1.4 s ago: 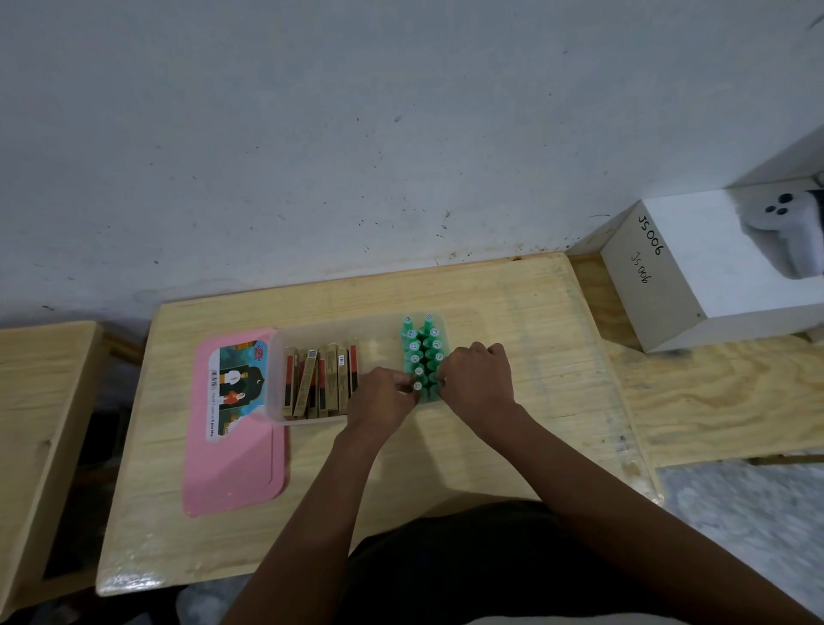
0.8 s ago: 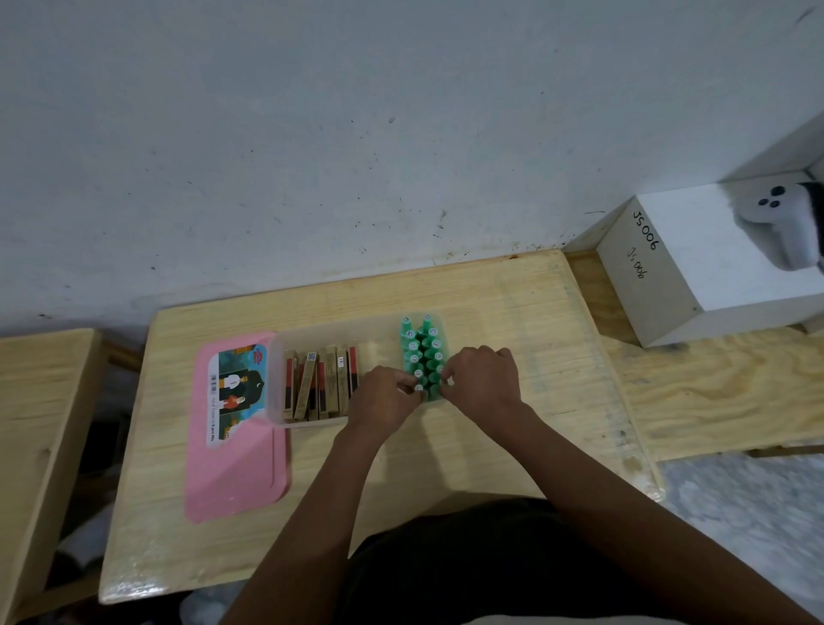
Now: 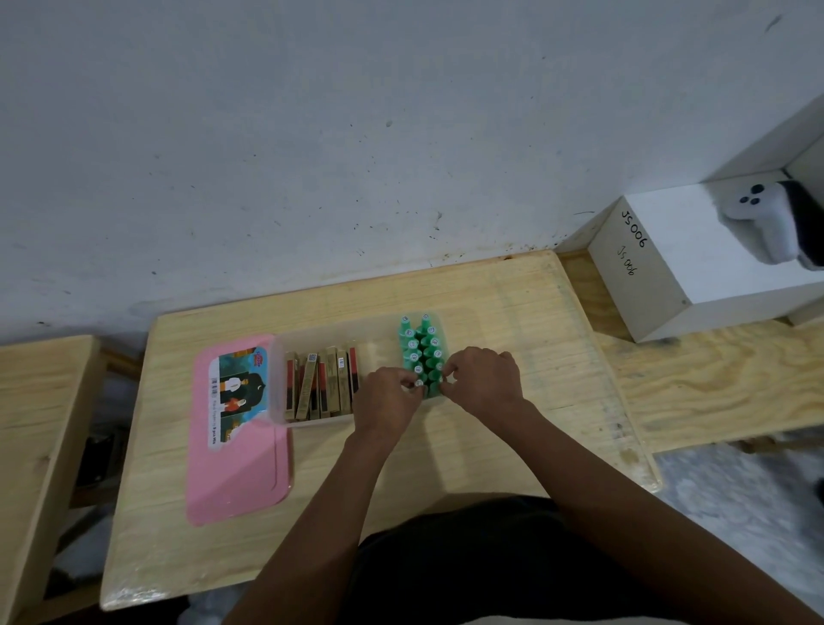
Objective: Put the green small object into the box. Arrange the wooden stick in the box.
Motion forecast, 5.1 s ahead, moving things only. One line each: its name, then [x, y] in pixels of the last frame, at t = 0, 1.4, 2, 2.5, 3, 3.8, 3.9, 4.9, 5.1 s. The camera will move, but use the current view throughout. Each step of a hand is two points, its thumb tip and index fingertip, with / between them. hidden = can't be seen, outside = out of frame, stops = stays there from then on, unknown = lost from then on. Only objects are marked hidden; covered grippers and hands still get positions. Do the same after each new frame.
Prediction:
slim gold and red stick: [306, 385] [304, 369] [295, 373] [318, 357] [307, 374] [299, 367] [305, 371] [294, 389] [293, 389]
left hand: [422, 380]/[418, 374] [271, 386]/[275, 383] stops
right hand: [441, 378]/[442, 368] [298, 392]/[295, 396] [293, 378]/[309, 397] [333, 353]/[322, 371] [323, 371]/[311, 383] [316, 358]/[324, 388] [316, 369]/[337, 397] [309, 379]/[309, 392] [354, 365]/[361, 369]

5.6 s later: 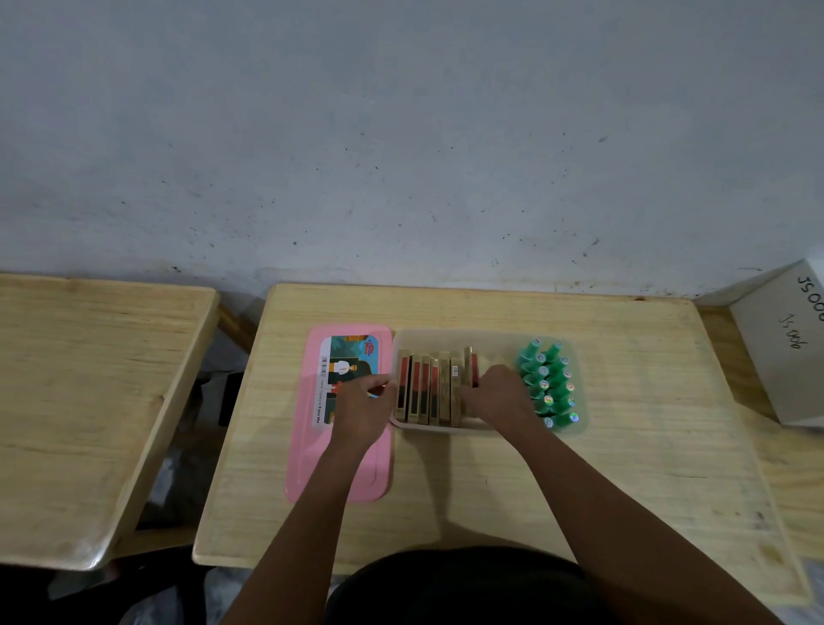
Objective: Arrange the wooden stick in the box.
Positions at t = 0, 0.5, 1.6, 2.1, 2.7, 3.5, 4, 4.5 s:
slim gold and red stick: [472, 369] [429, 380] [424, 388] stops
slim gold and red stick: [456, 389] [456, 389] [463, 374] [471, 378] [434, 387] stops
slim gold and red stick: [444, 389] [444, 389] [444, 389] [444, 389] [444, 389] [458, 383] [466, 377] [466, 374]
right hand: [461, 388]/[477, 400] [428, 403]/[436, 412] [452, 384]/[467, 398] [478, 380]/[463, 387] [443, 387]/[441, 403] [453, 386]/[461, 409] [468, 367]/[460, 393] [465, 388]/[464, 383]

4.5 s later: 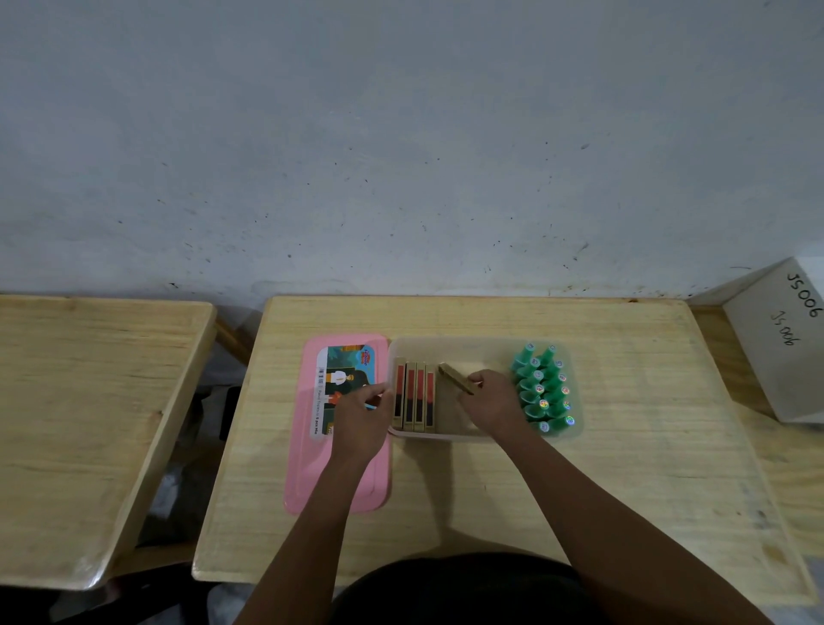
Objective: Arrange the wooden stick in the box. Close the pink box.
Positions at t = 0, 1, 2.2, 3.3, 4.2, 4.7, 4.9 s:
slim gold and red stick: [458, 380] [444, 391] [438, 400] [443, 408] stops
left hand: [389, 388]/[387, 378] [390, 388]/[387, 379] [388, 388]/[384, 378] [389, 389]/[386, 379] [356, 400]/[327, 397] [333, 441]/[292, 448] [310, 433]/[298, 435]
right hand: [462, 395]/[460, 390] [443, 419]/[445, 405] [430, 378]/[437, 360] [426, 367]/[425, 348] [449, 403]/[450, 399] [455, 438]/[455, 435] [455, 439]/[456, 435]

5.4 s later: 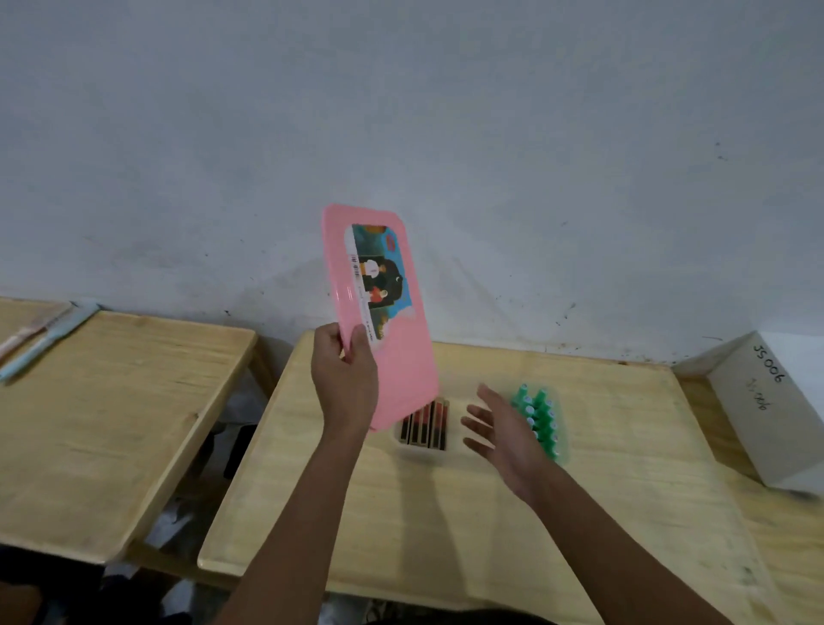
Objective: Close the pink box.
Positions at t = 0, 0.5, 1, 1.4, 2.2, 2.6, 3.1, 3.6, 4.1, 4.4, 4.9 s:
pink lid with picture sticker: [382, 316] [465, 397] [482, 417] [478, 416] [480, 414] [479, 413] [477, 412] [478, 412] [479, 414] [481, 402] [484, 353]
clear plastic box: [478, 424] [478, 424] [478, 424] [478, 424] [478, 424] [478, 424] [478, 424] [478, 424] [479, 424] [481, 412] [484, 363]
left hand: [359, 326]/[354, 331] [386, 365]/[390, 364] [404, 401]/[391, 407] [406, 406]/[394, 411] [416, 398]/[397, 389] [428, 399]/[421, 366] [443, 398]/[431, 369] [439, 394]/[428, 370] [417, 398]/[398, 378] [420, 382]/[418, 384] [433, 339]/[432, 342]
right hand: [479, 391]/[472, 392] [548, 397]/[539, 379] [540, 383]/[553, 379] [538, 387]/[550, 377] [541, 389]/[548, 380] [530, 391]/[528, 379] [521, 391]/[525, 380] [530, 392]/[532, 382] [555, 410]/[541, 421] [556, 400]/[545, 402] [546, 356]/[538, 356]

